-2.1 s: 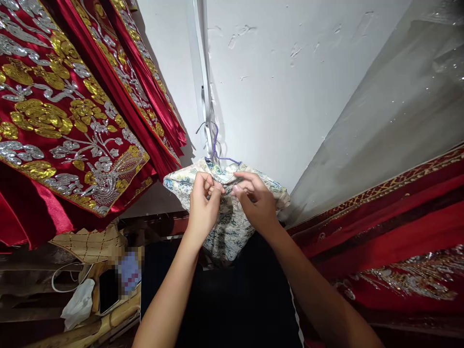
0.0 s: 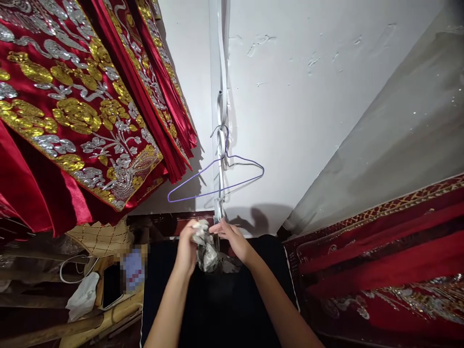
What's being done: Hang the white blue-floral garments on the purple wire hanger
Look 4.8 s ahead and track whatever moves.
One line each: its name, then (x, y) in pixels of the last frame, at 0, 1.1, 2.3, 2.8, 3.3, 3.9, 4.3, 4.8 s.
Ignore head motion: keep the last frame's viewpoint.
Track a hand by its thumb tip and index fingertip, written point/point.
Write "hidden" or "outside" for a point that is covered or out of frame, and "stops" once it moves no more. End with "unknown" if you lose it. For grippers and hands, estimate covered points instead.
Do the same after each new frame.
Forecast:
white blue-floral garment: (207, 248) (246, 233) (221, 233) (221, 228) (219, 227) (212, 225) (213, 225) (219, 233)
purple wire hanger: (218, 176) (218, 176) (218, 176) (218, 176) (218, 176) (218, 176) (235, 181) (239, 184)
left hand: (197, 229)/(200, 231) (213, 240)/(213, 255) (181, 236)/(185, 241) (178, 217)/(177, 222) (179, 201)/(174, 209) (168, 194)/(167, 200) (171, 190)/(169, 194) (193, 183)/(198, 175)
right hand: (224, 219)/(212, 230) (255, 195)/(244, 188) (244, 203)/(235, 181) (255, 209)/(260, 209) (256, 213)/(258, 213) (243, 222)/(236, 209) (248, 216)/(254, 216) (247, 220)/(248, 216)

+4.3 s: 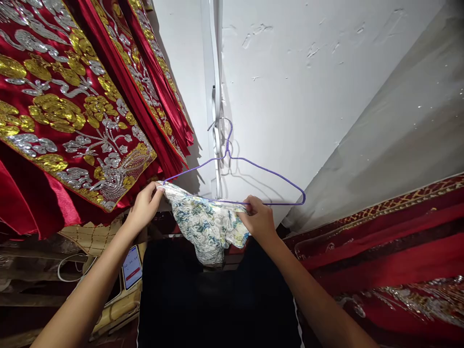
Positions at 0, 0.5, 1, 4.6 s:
white blue-floral garment: (208, 224) (213, 233) (235, 224) (246, 197)
purple wire hanger: (231, 180) (235, 182) (234, 176) (227, 151)
left hand: (164, 189)/(163, 193) (187, 182)/(192, 173) (188, 182)/(195, 182) (191, 169)/(191, 168)
right hand: (244, 215)/(250, 215) (243, 219)/(244, 215) (278, 196)/(295, 175) (327, 151)/(299, 149)

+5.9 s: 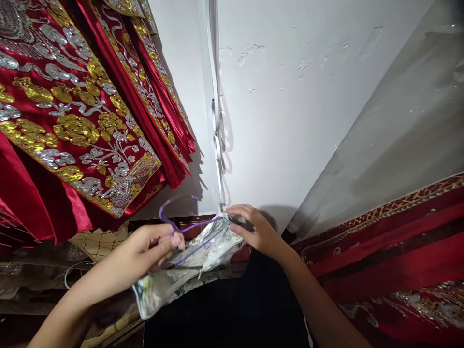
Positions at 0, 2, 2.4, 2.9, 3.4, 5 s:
white blue-floral garment: (197, 259) (201, 203) (227, 208) (227, 213) (237, 212) (231, 258)
purple wire hanger: (187, 240) (215, 166) stops
left hand: (180, 241)/(180, 251) (230, 216)/(229, 199) (233, 190)/(230, 167) (228, 192)/(208, 167) (216, 214)/(197, 204) (214, 245)/(216, 226)
right hand: (234, 225)/(230, 215) (230, 239)/(226, 235) (234, 225)/(231, 220) (235, 193)/(228, 195) (274, 172)/(268, 175) (224, 224)/(225, 230)

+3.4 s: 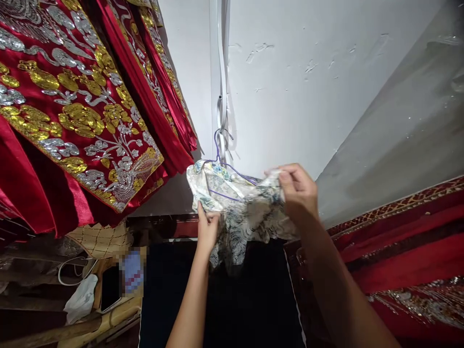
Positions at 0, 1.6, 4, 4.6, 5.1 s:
white blue-floral garment: (239, 211) (234, 256) (236, 218) (239, 209) (204, 260)
purple wire hanger: (225, 176) (225, 176) (220, 172) (202, 170) (195, 241)
left hand: (218, 213)/(198, 202) (219, 243)/(220, 224) (185, 190)/(189, 186) (180, 175)/(189, 173) (181, 258)/(185, 251)
right hand: (280, 173)/(274, 175) (228, 223)/(228, 229) unknown

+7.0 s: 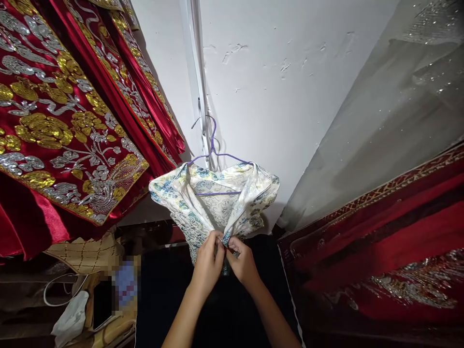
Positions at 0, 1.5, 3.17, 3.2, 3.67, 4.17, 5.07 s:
white blue-floral garment: (215, 205) (217, 207) (237, 224) (236, 224) (211, 248) (219, 270) (205, 242)
purple wire hanger: (215, 171) (215, 171) (233, 179) (237, 178) (216, 180) stops
left hand: (224, 244)/(226, 242) (214, 195)/(202, 196) (216, 194)/(213, 203) (212, 193)/(208, 204) (185, 218)/(184, 217) (215, 251)/(215, 224) (178, 245)/(169, 261)
right hand: (223, 248)/(225, 251) (216, 189)/(215, 191) (308, 208)/(299, 222) (301, 211)/(294, 225) (222, 225)/(222, 228) (205, 230)/(207, 242) (219, 200)/(219, 204)

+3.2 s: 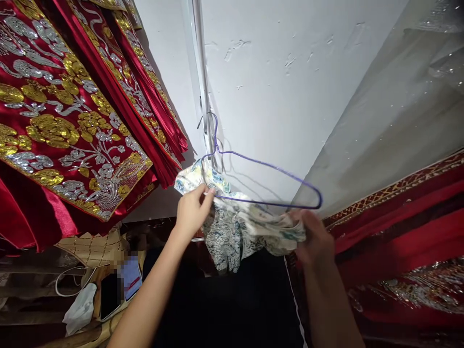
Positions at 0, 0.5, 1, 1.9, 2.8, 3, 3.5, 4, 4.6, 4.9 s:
white blue-floral garment: (238, 222) (214, 246) (220, 268) (208, 240) (209, 238) (216, 234) (228, 225) (225, 229) (233, 227) (232, 224)
purple wire hanger: (239, 177) (218, 178) (218, 178) (218, 178) (231, 186) (226, 183) (229, 176) (224, 184) (231, 179) (231, 178)
left hand: (214, 192)/(211, 202) (188, 216)/(187, 215) (217, 249)/(217, 223) (181, 242)/(173, 258) (179, 193)/(184, 184) (179, 189)/(187, 183) (181, 191)/(188, 186) (180, 179)/(183, 176) (191, 181)/(196, 180) (188, 180)/(192, 180)
right hand: (305, 210)/(297, 225) (225, 224)/(225, 227) (207, 228)/(209, 240) (222, 199)/(222, 203) (229, 220)/(226, 215) (253, 214)/(259, 186) (268, 197)/(288, 172) (270, 210)/(270, 197) (287, 202)/(299, 184) (286, 196)/(291, 182)

